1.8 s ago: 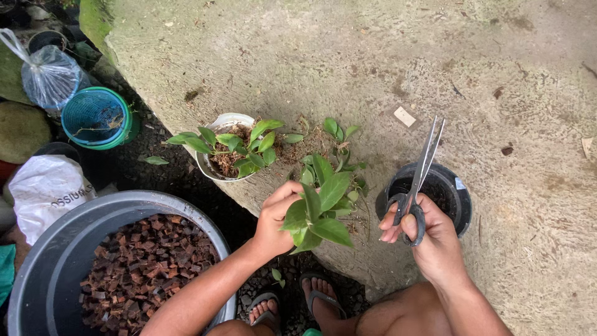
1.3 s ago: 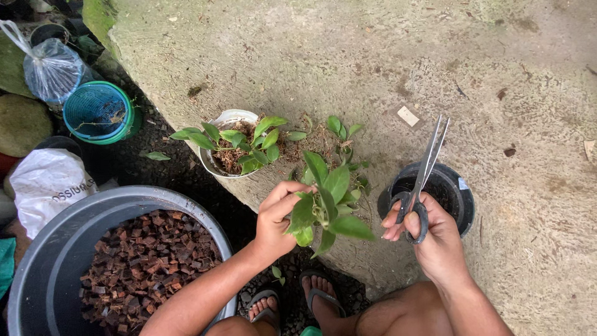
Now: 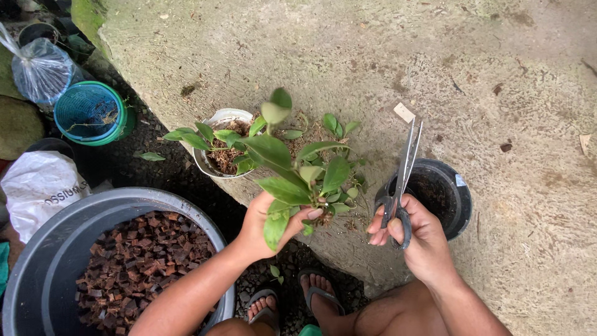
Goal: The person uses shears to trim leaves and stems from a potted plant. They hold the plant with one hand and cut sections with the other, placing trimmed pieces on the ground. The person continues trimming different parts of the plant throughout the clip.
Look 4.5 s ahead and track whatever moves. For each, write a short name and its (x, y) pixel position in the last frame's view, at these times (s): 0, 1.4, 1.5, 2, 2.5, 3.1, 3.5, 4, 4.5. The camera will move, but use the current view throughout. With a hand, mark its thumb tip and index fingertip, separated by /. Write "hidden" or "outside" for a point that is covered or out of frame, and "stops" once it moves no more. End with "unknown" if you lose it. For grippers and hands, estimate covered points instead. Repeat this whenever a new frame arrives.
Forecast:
metal scissors: (401, 187) (396, 191) (397, 190) (411, 201) (389, 196) (346, 167) (362, 164) (361, 133) (350, 94)
white plastic pot: (228, 145) (228, 145) (228, 145) (228, 145) (228, 145) (235, 140) (214, 123) (226, 133) (248, 110)
pale leafy cutting with roots: (294, 173) (317, 109) (316, 113) (320, 72) (317, 86) stops
small green leafy sprig: (191, 136) (191, 136) (191, 136) (191, 136) (191, 135) (191, 134) (164, 106) (184, 111) (213, 103)
rooted green plant: (241, 142) (241, 142) (241, 142) (241, 142) (241, 142) (254, 136) (221, 138) (242, 155) (264, 104)
left hand: (311, 214)/(311, 189) (326, 134)/(323, 122) (327, 128)/(321, 116) (300, 90)/(306, 65) (263, 84)/(263, 64) (232, 163)/(232, 160) (189, 150)/(203, 154) (200, 155)/(210, 159) (248, 127)/(246, 128)
right hand: (391, 220)/(381, 213) (388, 218)/(381, 215) (388, 219)/(381, 215) (402, 231)/(394, 225) (380, 226)/(377, 224) (340, 193)/(341, 192) (353, 191)/(352, 190) (334, 165)/(342, 156) (331, 117)/(331, 119)

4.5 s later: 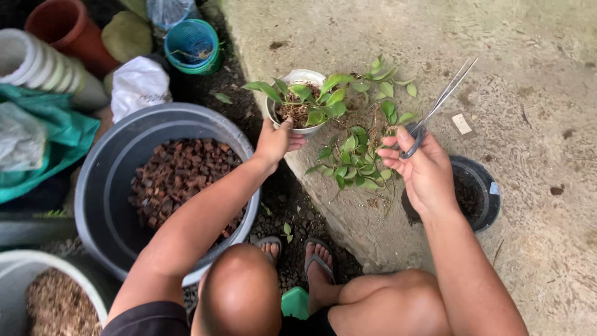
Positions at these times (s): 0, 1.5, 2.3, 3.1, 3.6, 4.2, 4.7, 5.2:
metal scissors: (432, 114) (331, 150) (348, 116) (413, 86) (397, 83) (413, 88) (417, 100) (403, 116)
white plastic pot: (300, 103) (312, 141) stops
small green leafy sprig: (267, 90) (270, 105) (273, 119) hidden hidden (273, 115) (274, 109) (273, 108)
rooted green plant: (322, 101) (319, 110) (319, 110) (331, 92) (335, 98) (339, 100) (344, 105) (342, 118)
left hand: (289, 119)/(285, 118) (289, 126)/(278, 119) (303, 154)/(311, 132) (295, 124)/(297, 121) (302, 129)/(301, 124) (281, 163)/(287, 147) (292, 133)/(300, 130) (301, 127)/(299, 126)
right hand: (403, 135)/(398, 135) (335, 162)/(351, 128) (345, 143)/(366, 112) (363, 116)/(394, 91) (351, 120)/(379, 104) (358, 117)/(386, 104) (358, 128)/(387, 112) (354, 141)/(379, 121)

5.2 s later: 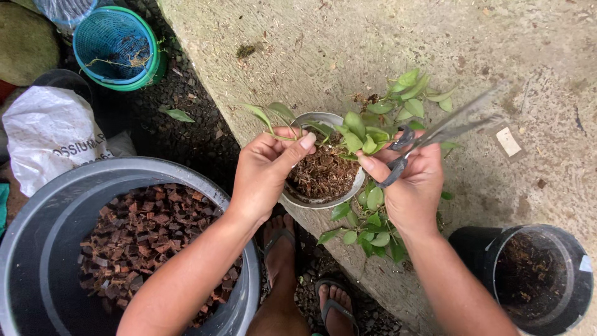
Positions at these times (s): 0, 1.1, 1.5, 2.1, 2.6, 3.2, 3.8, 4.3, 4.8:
metal scissors: (431, 135) (322, 214) (316, 201) (316, 194) (344, 224) (461, 242) (575, 228) (569, 216) (497, 211)
small green leafy sprig: (272, 119) (274, 135) (277, 140) (270, 138) (248, 97) (377, 94) (422, 141) (418, 145) (420, 150)
rooted green plant: (356, 133) (348, 161) stops
left hand: (305, 142)/(303, 139) (307, 161)/(306, 152) (309, 164)/(307, 156) (304, 160)/(303, 154) (292, 139)/(291, 128) (366, 138)/(368, 136) (392, 158)/(402, 145) (389, 153)/(410, 124) (299, 140)/(304, 122)
right hand: (369, 161)/(400, 139) (328, 237)/(320, 251) (321, 218)/(313, 233) (318, 217)/(314, 230) (351, 249)/(336, 254) (452, 287)/(439, 271) (561, 272)/(517, 250) (558, 262)/(512, 242) (475, 240)/(464, 233)

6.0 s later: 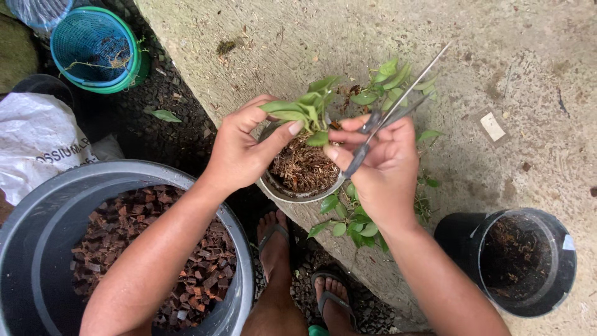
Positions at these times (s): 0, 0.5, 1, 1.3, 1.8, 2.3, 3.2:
metal scissors: (387, 117) (384, 89) (399, 52) (419, 48) (409, 66) (439, 108) (490, 133)
rooted green plant: (308, 112) (324, 112) (319, 96) (323, 95) (314, 108) (318, 135) (311, 132)
left hand: (296, 128)/(300, 118) (318, 136)/(315, 130) (282, 130)/(297, 108) (289, 147)/(306, 121) (314, 154)/(310, 135) (305, 164)/(302, 154) (303, 163)/(296, 155)
right hand: (334, 151)/(368, 123) (339, 128)/(374, 98) (346, 101)/(381, 67) (349, 97)/(381, 56) (339, 112)/(366, 87) (353, 146)/(384, 109) (424, 170)/(434, 161)

